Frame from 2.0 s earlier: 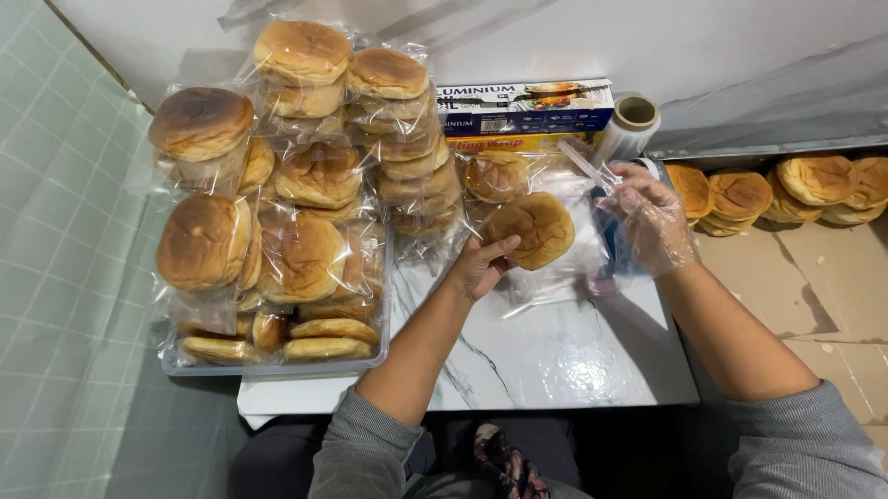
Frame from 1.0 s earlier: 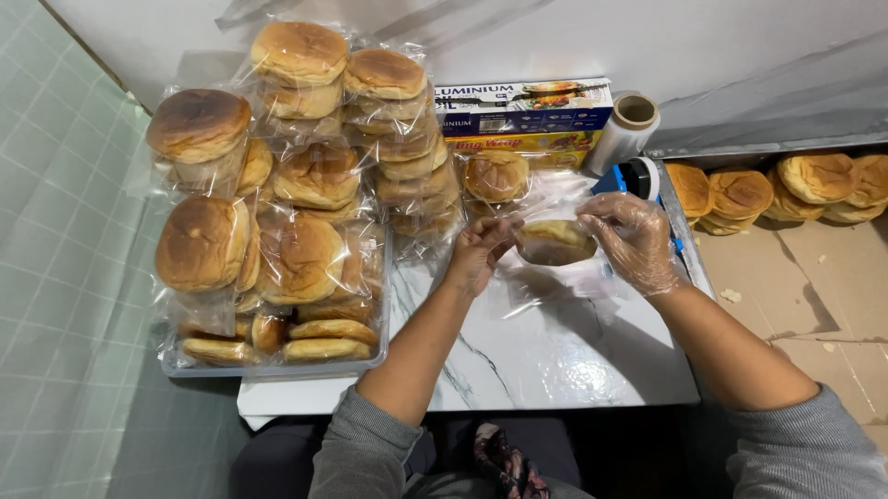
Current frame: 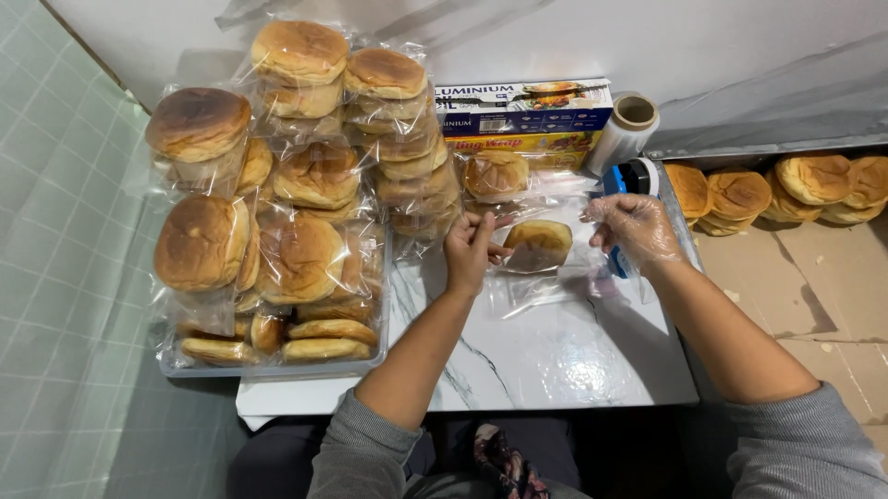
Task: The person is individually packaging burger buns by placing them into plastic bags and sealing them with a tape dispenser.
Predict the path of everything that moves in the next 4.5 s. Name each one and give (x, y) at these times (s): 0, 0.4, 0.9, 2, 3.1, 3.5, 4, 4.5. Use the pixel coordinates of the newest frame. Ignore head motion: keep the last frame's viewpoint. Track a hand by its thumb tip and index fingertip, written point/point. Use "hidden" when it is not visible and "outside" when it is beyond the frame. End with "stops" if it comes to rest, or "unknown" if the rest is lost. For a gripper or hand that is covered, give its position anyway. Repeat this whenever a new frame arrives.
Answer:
left hand: (490, 213)/(490, 226) (493, 222)/(469, 196) (491, 219)/(501, 209) (490, 221)/(506, 228) (495, 232)/(508, 223) (496, 231)/(507, 210) (524, 259)/(523, 227) (520, 230)/(486, 197)
right hand: (592, 206)/(589, 210) (597, 212)/(609, 191) (603, 215)/(589, 203) (593, 213)/(598, 176) (602, 211)/(598, 199) (549, 255)/(543, 235) (558, 262)/(553, 233) (564, 232)/(567, 217)

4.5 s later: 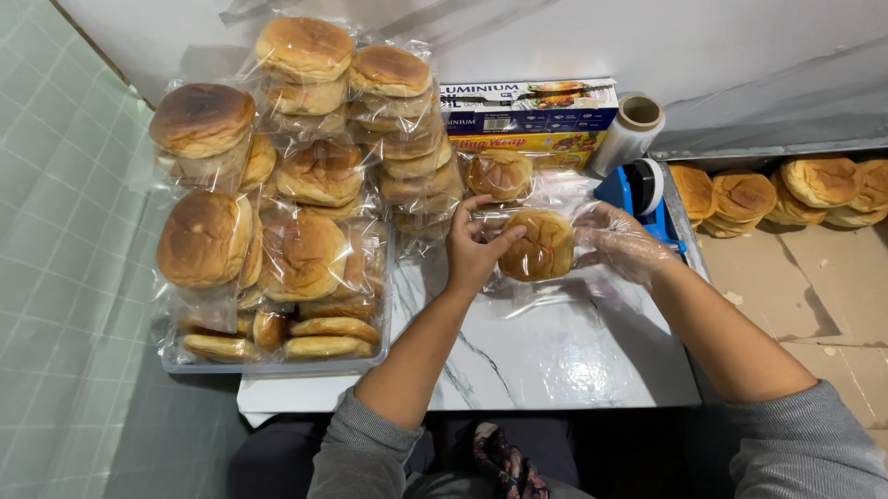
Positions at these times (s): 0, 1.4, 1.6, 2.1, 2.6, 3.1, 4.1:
burger bun in clear plastic bag: (536, 244) (496, 158) stops
left hand: (523, 231)/(490, 198) (527, 244)/(520, 196) (523, 250)/(520, 197) (517, 248)/(524, 201) (519, 252)/(529, 205) (527, 256)/(525, 216) (515, 255)/(518, 232)
right hand: (567, 234)/(571, 219) (516, 148)/(529, 153) (538, 142)/(562, 126) (579, 238)/(575, 226) (560, 294)/(550, 249) (556, 269)/(552, 262) (571, 307)/(562, 309)

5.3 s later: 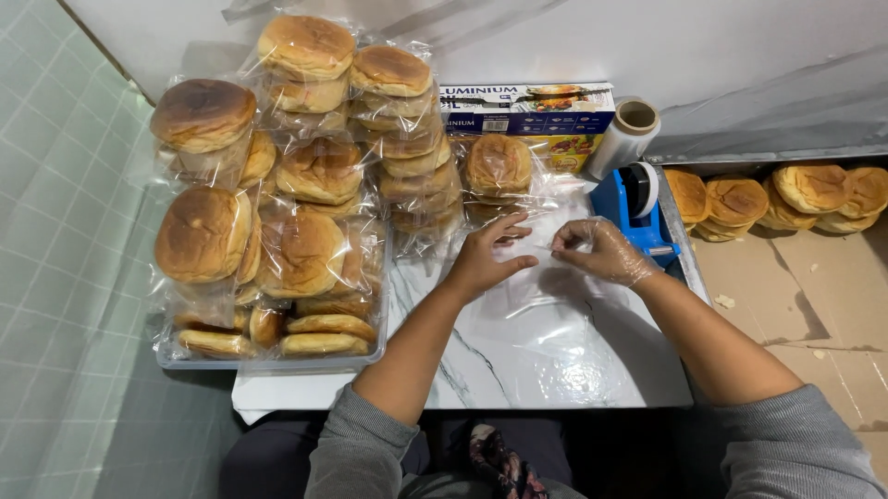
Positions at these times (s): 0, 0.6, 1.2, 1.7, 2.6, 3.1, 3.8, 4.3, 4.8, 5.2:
clear plastic bag: (541, 287) (537, 296) (531, 295) (540, 301) (545, 302) (537, 279) (542, 285) (517, 303) (541, 279) (536, 278)
golden burger bun: (735, 201) (735, 201) (737, 198) (739, 196) (755, 187) (588, 173) (564, 240) (568, 277) (569, 237) (569, 228)
left hand: (536, 265)/(527, 215) (532, 261)/(530, 244) (530, 258)/(527, 251) (531, 258)/(529, 252) (531, 258)/(529, 251) (528, 254)/(522, 243) (531, 262)/(520, 250) (535, 266)/(523, 257) (530, 251)/(522, 244) (523, 242)/(518, 241)
right hand: (553, 257)/(551, 251) (550, 260)/(547, 257) (715, 177)/(746, 151) (700, 200)/(721, 205) (777, 199)/(772, 184) (595, 179)/(614, 145) (564, 234)/(562, 202) (563, 269)/(543, 243) (570, 232)/(568, 207) (573, 220)/(573, 201)

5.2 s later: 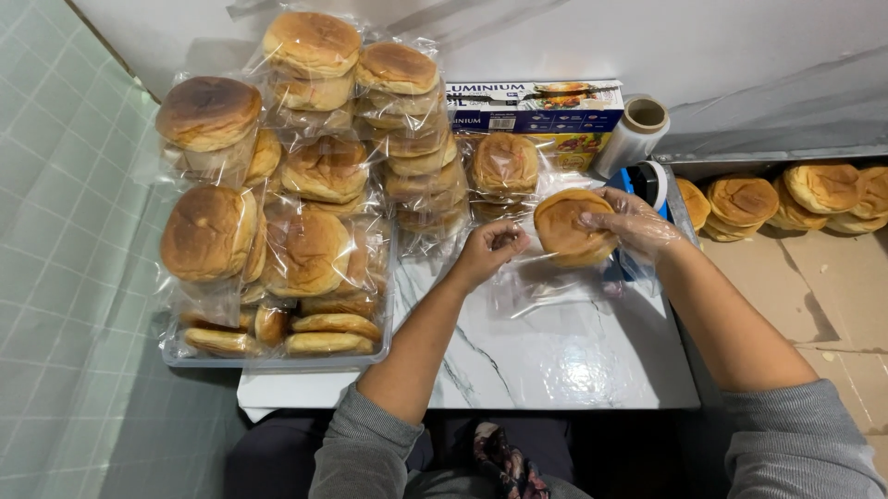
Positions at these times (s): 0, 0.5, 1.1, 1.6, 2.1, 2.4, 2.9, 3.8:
clear plastic bag: (541, 277) (554, 270) (557, 264) (548, 274) (544, 286) (541, 294) (533, 293) (515, 296)
golden burger bun: (576, 227) (570, 231) (566, 220) (565, 258) (557, 284) (556, 297) (543, 288) (517, 298)
right hand: (579, 218)/(579, 199) (573, 227)/(572, 208) (569, 214)/(575, 195) (563, 247)/(555, 222) (572, 283)/(553, 250) (560, 288)/(545, 259) (565, 285)/(553, 257) (541, 295)/(522, 256)

